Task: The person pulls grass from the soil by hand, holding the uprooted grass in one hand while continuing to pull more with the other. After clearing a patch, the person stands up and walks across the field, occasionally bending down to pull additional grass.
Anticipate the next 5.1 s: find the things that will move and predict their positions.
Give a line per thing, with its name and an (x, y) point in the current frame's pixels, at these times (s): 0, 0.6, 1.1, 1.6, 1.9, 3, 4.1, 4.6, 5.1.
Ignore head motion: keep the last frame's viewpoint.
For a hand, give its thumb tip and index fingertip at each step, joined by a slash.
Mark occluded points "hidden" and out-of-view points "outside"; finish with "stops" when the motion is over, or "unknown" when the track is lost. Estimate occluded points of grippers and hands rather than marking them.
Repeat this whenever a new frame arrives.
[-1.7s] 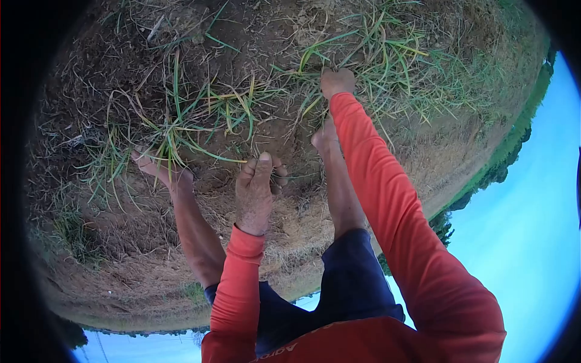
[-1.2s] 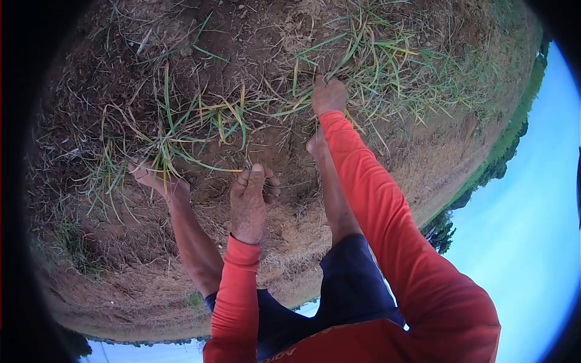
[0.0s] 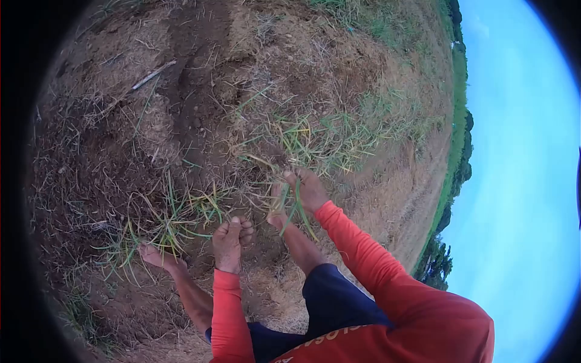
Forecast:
bunch of long grass: (287, 189) (233, 246) (234, 243) (235, 246) (230, 247) (242, 243) stops
left hand: (234, 218)/(243, 222) (213, 217)/(227, 220) (222, 215)/(229, 220) (223, 218)/(230, 225) (218, 219)/(223, 225) (232, 219)/(237, 229) stops
right hand: (287, 174)/(291, 175) (248, 250)/(237, 238) (259, 166)/(259, 156) (238, 107)/(239, 102) (239, 98)/(244, 94) (280, 139)/(289, 134) (288, 143)/(292, 144) (323, 142)/(322, 144) (270, 166)/(275, 167)

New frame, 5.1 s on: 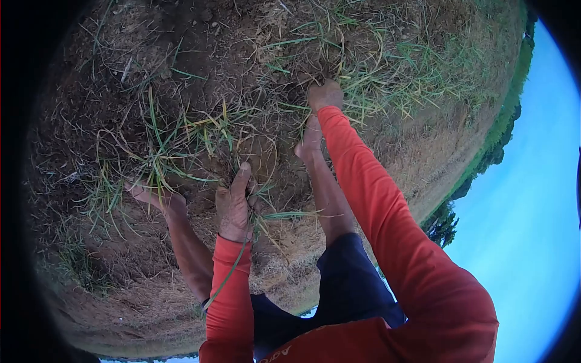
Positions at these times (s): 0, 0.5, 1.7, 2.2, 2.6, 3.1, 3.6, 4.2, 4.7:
bunch of long grass: (253, 203) (253, 204) (253, 204) (256, 202) (253, 202) (249, 204) (252, 190) (258, 198) (261, 200)
yellow-green grass clump with roots: (336, 86) (330, 87) (330, 87) (359, 108) (412, 101) (381, 89) (281, 155) hidden hidden
grass tuft with soil clod: hidden hidden hidden hidden hidden hidden (357, 63) (359, 65) (389, 73)
left hand: (246, 165)/(252, 177) (247, 167)/(252, 177) (247, 166)/(252, 179) (251, 164)/(254, 175) (247, 163)/(251, 173) (242, 165)/(248, 176) (265, 169)/(267, 162) (251, 166)/(245, 159) (260, 173)/(254, 166)
right hand: (314, 85)/(321, 88) (321, 90)/(322, 94) (330, 74)/(328, 73) (362, 96)/(361, 95) (434, 102)/(424, 95) (383, 85)/(380, 86) (261, 191)/(262, 167) (352, 65)/(357, 65) (394, 74)/(392, 75)

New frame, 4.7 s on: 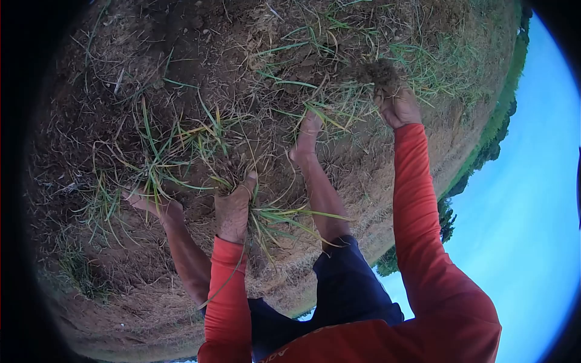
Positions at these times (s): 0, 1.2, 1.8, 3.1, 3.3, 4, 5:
small green grass tuft: hidden hidden hidden (329, 23) (330, 26) (367, 37) hidden
left hand: (254, 180)/(248, 173) (254, 179)/(252, 171) (251, 178)/(251, 172) (259, 185)/(259, 183) stops
right hand: (387, 77)/(384, 78) (308, 46)/(315, 48) (330, 53)/(330, 55) (327, 33)/(337, 22) (328, 32)/(334, 26) (377, 47)/(377, 45) (322, 34)/(326, 28)

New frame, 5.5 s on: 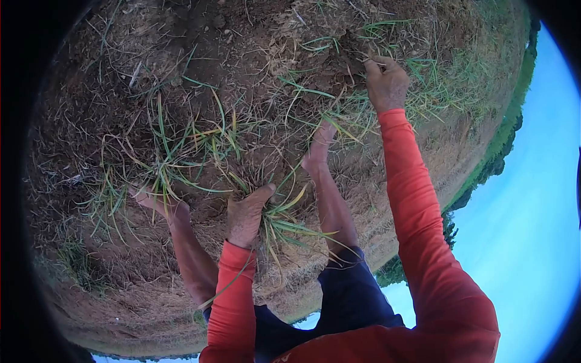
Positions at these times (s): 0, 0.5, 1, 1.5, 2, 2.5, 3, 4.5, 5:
bunch of long grass: (268, 213) (268, 212) (266, 212) (268, 211) (269, 214) (268, 213) (267, 216) (248, 240) (243, 263)
long-bladed grass clump: hidden hidden hidden hidden hidden hidden hidden (193, 153) (192, 138)
left hand: (265, 194)/(271, 188) (265, 191)/(272, 186) (264, 193)/(271, 189) (268, 192)/(271, 191) (267, 191)/(272, 190) (266, 191)/(273, 187) (268, 192)/(270, 194) (249, 248)/(250, 238) (249, 260)/(255, 253)
right hand: (370, 64)/(374, 63) (416, 80)/(410, 84) (370, 75)/(378, 69) (411, 50)/(403, 52) (388, 48)/(385, 51) (351, 51)/(356, 52) (361, 48)/(362, 51) (206, 109)/(209, 104) (183, 151)/(194, 151)

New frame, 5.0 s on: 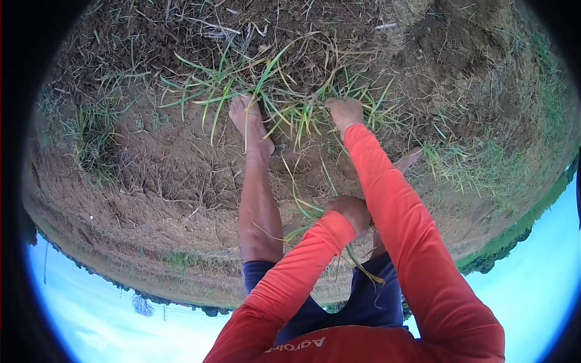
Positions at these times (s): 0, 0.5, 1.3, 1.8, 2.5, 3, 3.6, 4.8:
bunch of long grass: (343, 222) (333, 221) (346, 219) (356, 206) hidden (500, 227) (522, 191) hidden
long-bladed grass clump: (343, 98) (336, 97) (413, 151) (494, 240) hidden hidden hidden hidden
left hand: (357, 222)/(357, 219) (351, 220)/(350, 217) (353, 226)/(352, 223) (366, 183)/(359, 166) unknown
right hand: (331, 101)/(335, 108) (325, 118)/(325, 116) (407, 128)/(402, 131) (504, 212)/(496, 214) unknown

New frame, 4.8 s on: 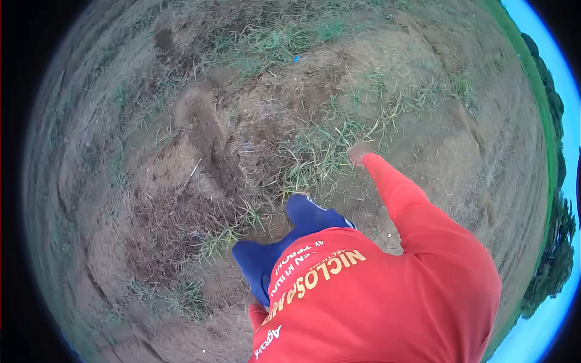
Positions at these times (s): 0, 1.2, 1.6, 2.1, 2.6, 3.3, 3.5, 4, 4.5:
left hand: (254, 284)/(256, 289) (267, 234)/(268, 235) (319, 183)/(318, 183) (386, 131)/(384, 133) (406, 99)/(404, 101) (444, 100)/(441, 102) (459, 103)/(456, 105) (468, 105)/(463, 107) (486, 100)/(485, 102)
right hand: (348, 153)/(350, 159) (391, 238)/(390, 239) (406, 222)/(405, 223) (429, 212)/(431, 214) (448, 190)/(447, 189) (480, 132)/(478, 135) (485, 123)/(483, 125) (490, 105)/(489, 107) (497, 99)/(496, 101)

